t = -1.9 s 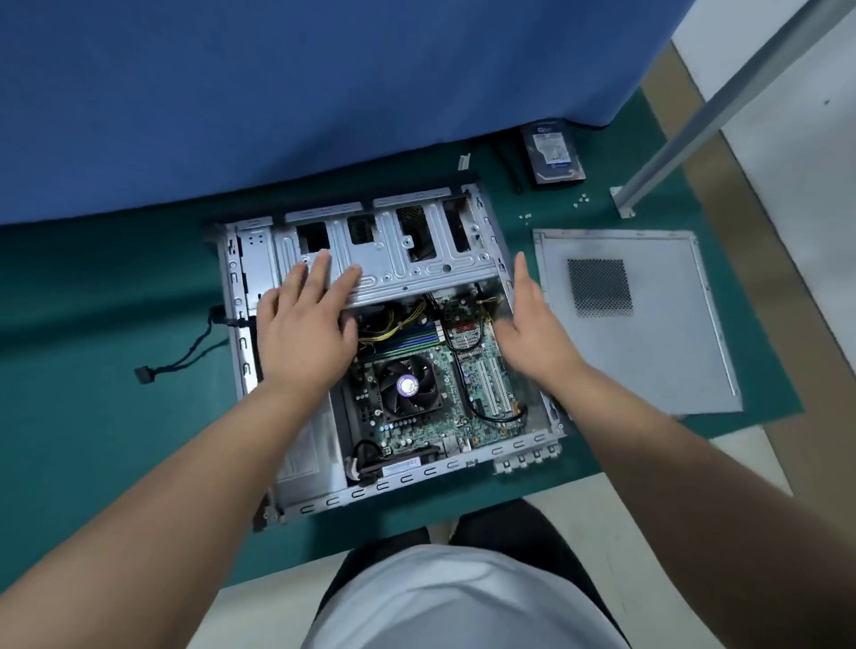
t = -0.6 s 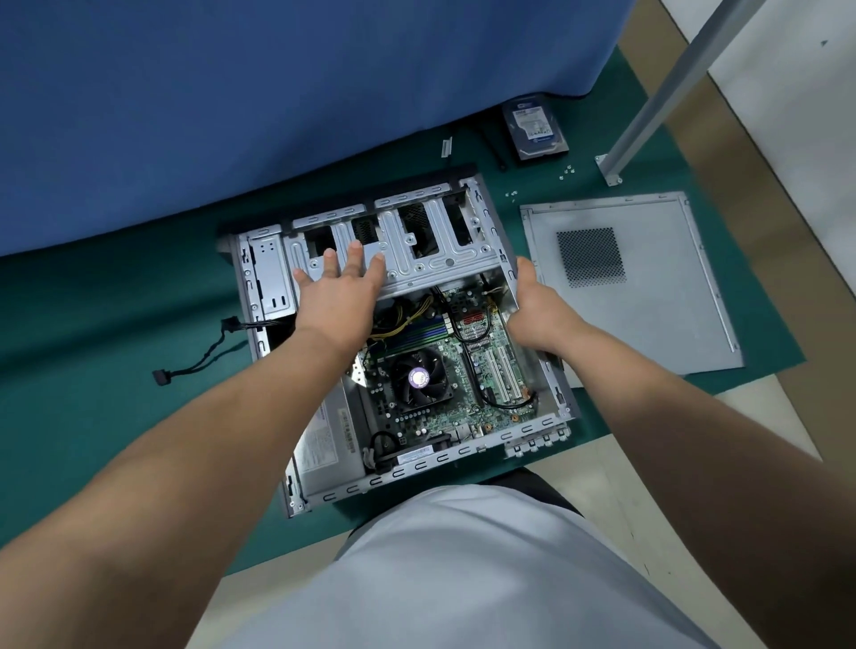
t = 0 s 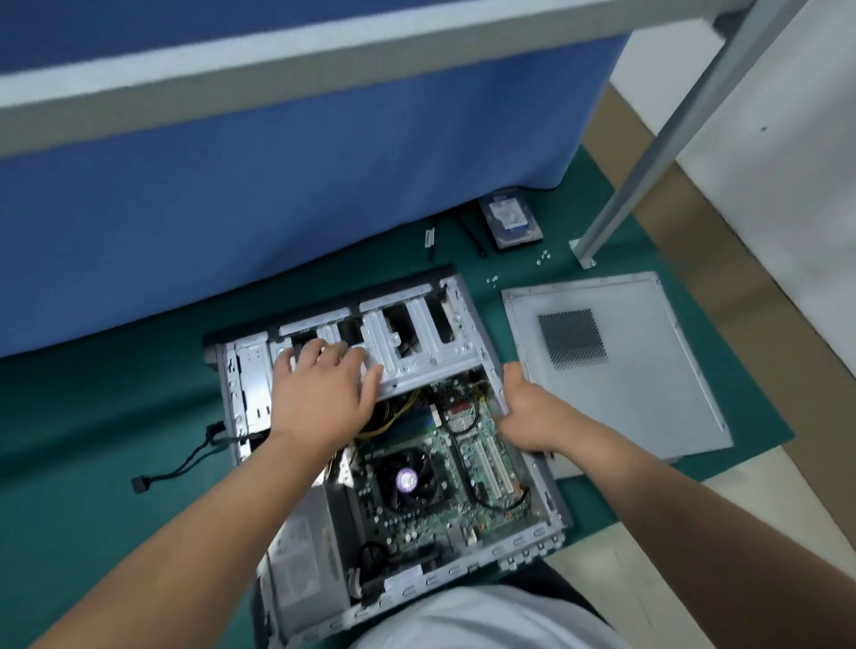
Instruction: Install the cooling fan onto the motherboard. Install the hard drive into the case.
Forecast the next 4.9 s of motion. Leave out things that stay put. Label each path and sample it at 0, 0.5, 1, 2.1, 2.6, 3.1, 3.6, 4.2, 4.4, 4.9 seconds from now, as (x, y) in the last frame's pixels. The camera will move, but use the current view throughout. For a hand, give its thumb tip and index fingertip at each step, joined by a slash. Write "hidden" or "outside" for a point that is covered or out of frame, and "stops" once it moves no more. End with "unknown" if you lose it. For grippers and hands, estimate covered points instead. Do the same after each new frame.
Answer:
3.5-inch hard drive: (510, 219) (510, 219) (503, 213) (438, 357) (428, 390) (439, 431) (453, 437) (444, 402) (442, 390) (411, 341)
left hand: (371, 365)/(359, 354) (401, 272)/(390, 276) (393, 270)/(386, 280) (418, 362)/(409, 350) (388, 379)/(382, 365) (415, 430)/(414, 434) (440, 427)/(442, 426) (426, 394)/(431, 398) (429, 389)/(426, 393) (427, 403)/(424, 397)
right hand: (493, 417)/(498, 381) (526, 286)/(529, 279) (483, 238)/(517, 217) (421, 412)/(455, 368) (445, 406)/(435, 391) (468, 452)/(473, 412) (487, 482)/(479, 432) (476, 439)/(470, 396) (469, 421)/(465, 381) (454, 385)/(450, 346)

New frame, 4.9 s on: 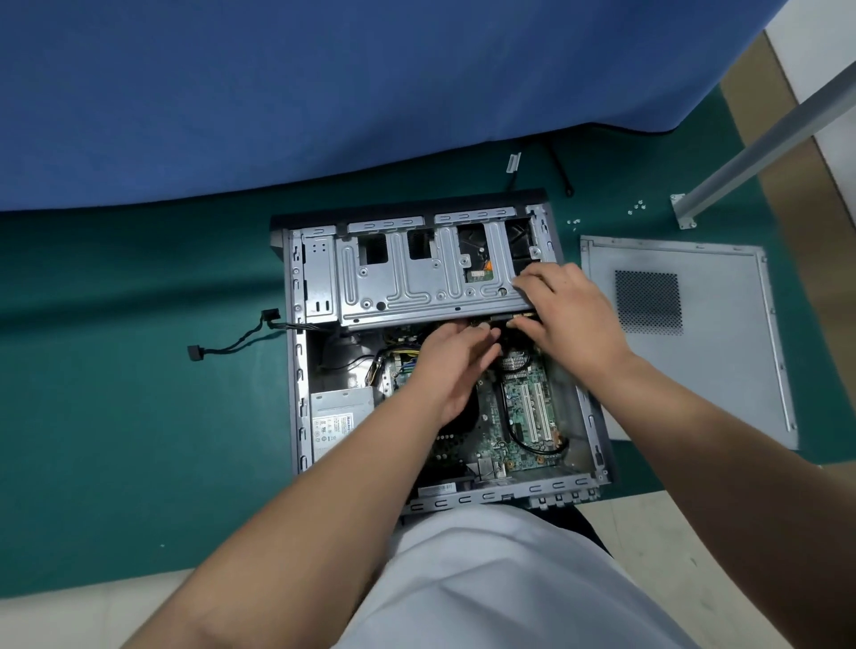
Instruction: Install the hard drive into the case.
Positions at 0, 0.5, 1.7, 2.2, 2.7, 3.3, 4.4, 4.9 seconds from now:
small silver screw: hidden hidden hidden hidden hidden hidden (535, 283) (497, 273)
left hand: (489, 335)/(485, 330) (478, 331)/(480, 274) (480, 321)/(479, 274) (539, 223)/(534, 199) (538, 204)/(524, 196) (538, 200)/(525, 194) (529, 292)/(537, 287) (494, 279)/(498, 274)
right hand: (519, 324)/(524, 282) (524, 321)/(523, 280) (529, 333)/(521, 278) (623, 251)/(616, 243) (650, 209)/(640, 208) (634, 218)/(624, 216) (534, 298)/(539, 278) (607, 276)/(603, 273)

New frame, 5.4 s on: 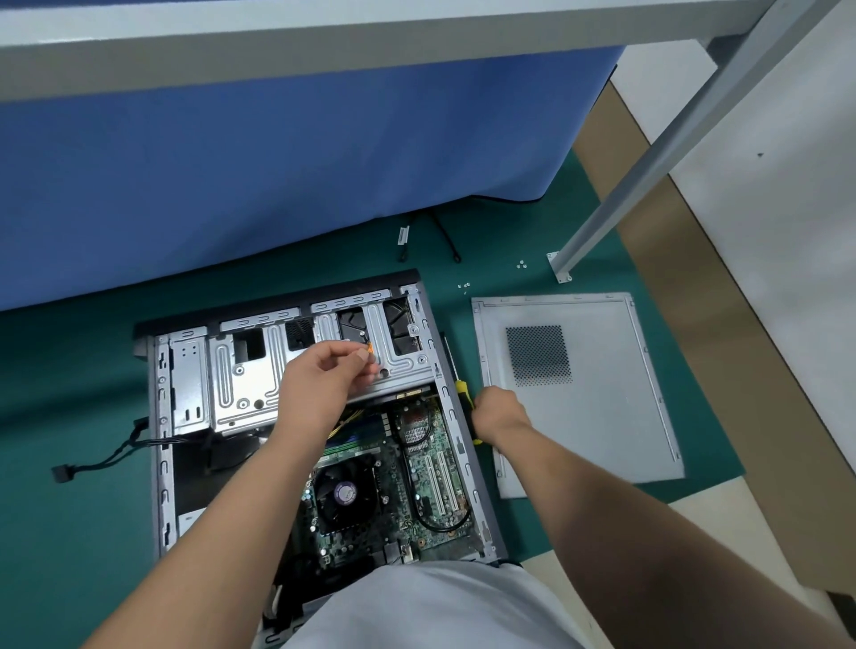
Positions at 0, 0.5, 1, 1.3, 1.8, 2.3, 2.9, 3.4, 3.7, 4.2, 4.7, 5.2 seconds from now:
yellow and green screwdriver: (463, 388) (420, 362) (405, 352) (402, 349) (397, 345) (417, 324) (385, 298) (363, 304) (330, 314) (337, 311) (339, 312) (346, 314)
small silver screw: (369, 352) (329, 342) (309, 364) (307, 366) (309, 367) (327, 347) (331, 349) (321, 356) (318, 359) hidden hidden hidden
left hand: (360, 358)/(362, 353) (330, 358)/(336, 350) (310, 373)/(326, 367) (306, 375)/(323, 365) (308, 379)/(324, 371) (299, 373)/(306, 363) (319, 383)/(310, 340) (322, 386)/(312, 342) (327, 350)/(323, 326) (348, 330)/(355, 321) (345, 330)/(348, 327) (350, 331)/(339, 337)
right hand: (486, 412)/(479, 414) (456, 379)/(440, 363) (453, 346)/(452, 330) (448, 337)/(449, 321) (442, 336)/(444, 306) (461, 304)/(463, 284) (401, 265)/(394, 228) (356, 277)/(341, 232) (302, 281)/(290, 257) (306, 295)/(311, 275) (300, 290)/(329, 278) (306, 293)/(343, 285)

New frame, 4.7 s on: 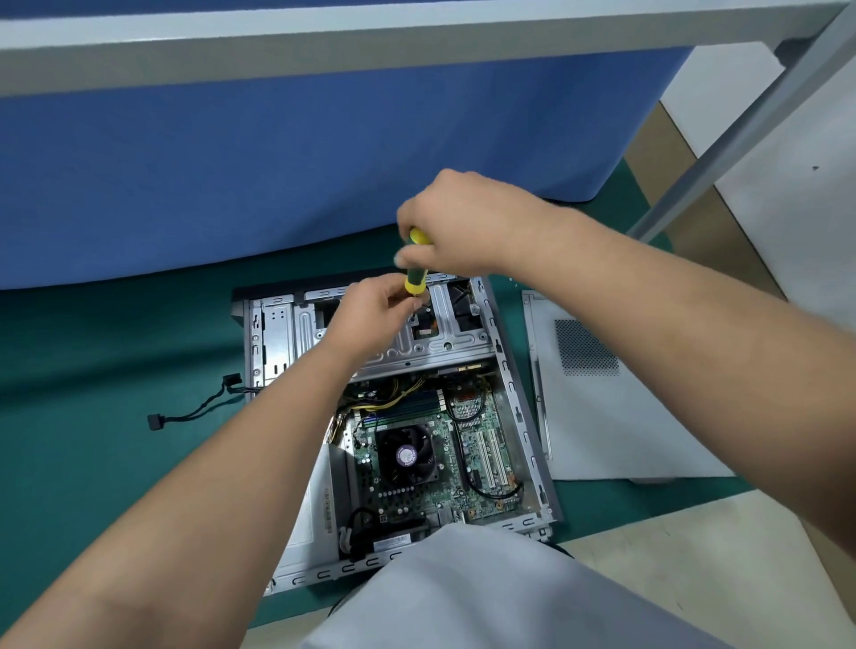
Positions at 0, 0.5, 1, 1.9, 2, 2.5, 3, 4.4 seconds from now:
yellow and green screwdriver: (416, 284) (422, 287) (417, 282) (419, 284) (418, 284) (534, 293) (597, 280) (566, 258)
left hand: (420, 301)/(422, 298) (424, 302)/(415, 306) (423, 300)/(412, 305) (420, 301)/(401, 309) (420, 300)/(407, 307) (503, 286)/(490, 275) (468, 270)/(448, 257) (464, 273)/(445, 267)
right hand: (399, 252)/(422, 245) (403, 256)/(433, 253) (416, 262)/(405, 248) (407, 254)/(419, 240) (407, 254)/(420, 241) (526, 324)/(542, 319) (581, 297)/(578, 300) (557, 267)/(557, 275)

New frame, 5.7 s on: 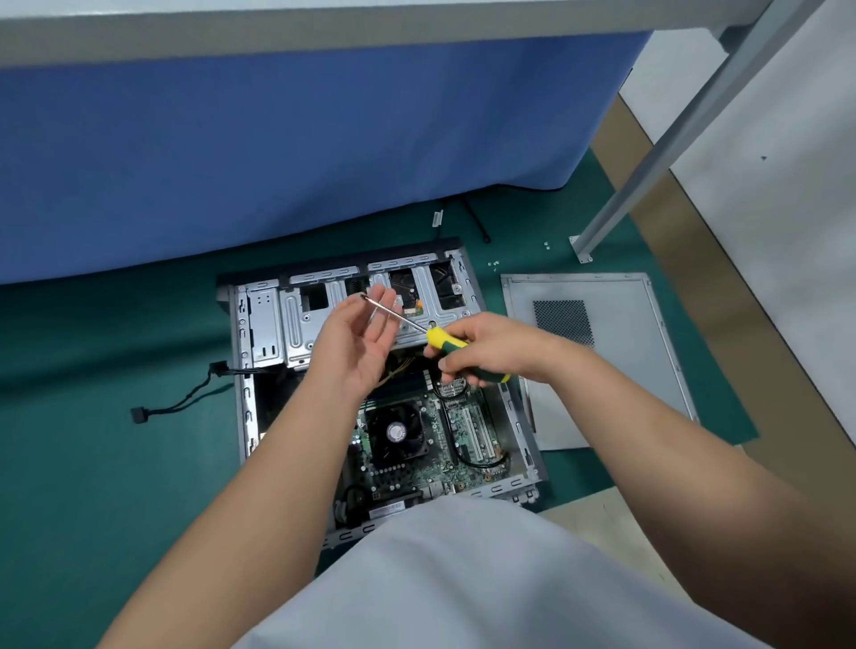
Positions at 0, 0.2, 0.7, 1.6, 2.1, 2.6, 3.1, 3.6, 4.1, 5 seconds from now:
yellow and green screwdriver: (439, 339) (443, 336) (429, 311) (423, 313) (459, 283) (505, 234) (491, 230) (484, 234) (470, 237) (473, 247)
small silver screw: (362, 296) (365, 303) (349, 318) (348, 315) (377, 289) (456, 277) (460, 277) (457, 278) (458, 282) hidden
left hand: (370, 303)/(366, 297) (364, 310)/(372, 302) (351, 318)/(363, 311) (354, 317)/(363, 312) (385, 309)/(391, 305) (419, 328)/(414, 295) (433, 346)/(423, 296) (429, 348)/(422, 297) (458, 295)/(445, 265) (481, 269)/(465, 263)
right hand: (445, 364)/(435, 356) (449, 356)/(442, 336) (461, 309)/(464, 298) (452, 322)/(456, 298) (500, 279)/(507, 271) (530, 198)/(537, 186) (501, 196)/(507, 181) (491, 205)/(497, 187) (455, 205)/(489, 195) (454, 215)/(486, 205)

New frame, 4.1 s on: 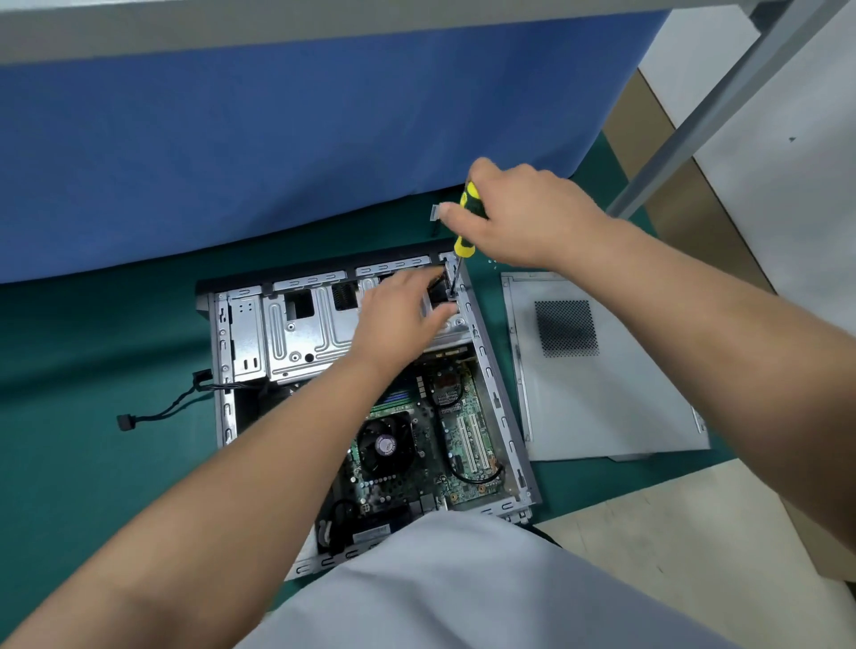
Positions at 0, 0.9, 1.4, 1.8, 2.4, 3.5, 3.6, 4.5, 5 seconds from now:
yellow and green screwdriver: (464, 246) (468, 255) (467, 253) (474, 257) (458, 249) (473, 252) (493, 240) (554, 292) (523, 254)
left hand: (453, 305)/(439, 271) (478, 277)/(461, 269) (470, 272)/(461, 266) (480, 274)/(458, 267) (463, 269)/(456, 272) (469, 275)/(470, 281) (467, 267)/(465, 278) (428, 262)/(418, 235) (420, 265)/(406, 242)
right hand: (447, 212)/(485, 199) (446, 225)/(482, 210) (464, 239)/(469, 205) (431, 215)/(492, 224) (465, 243)/(462, 206) (479, 219)/(482, 200) (507, 216)/(517, 195) (537, 304)/(531, 305) (515, 260)/(512, 267)

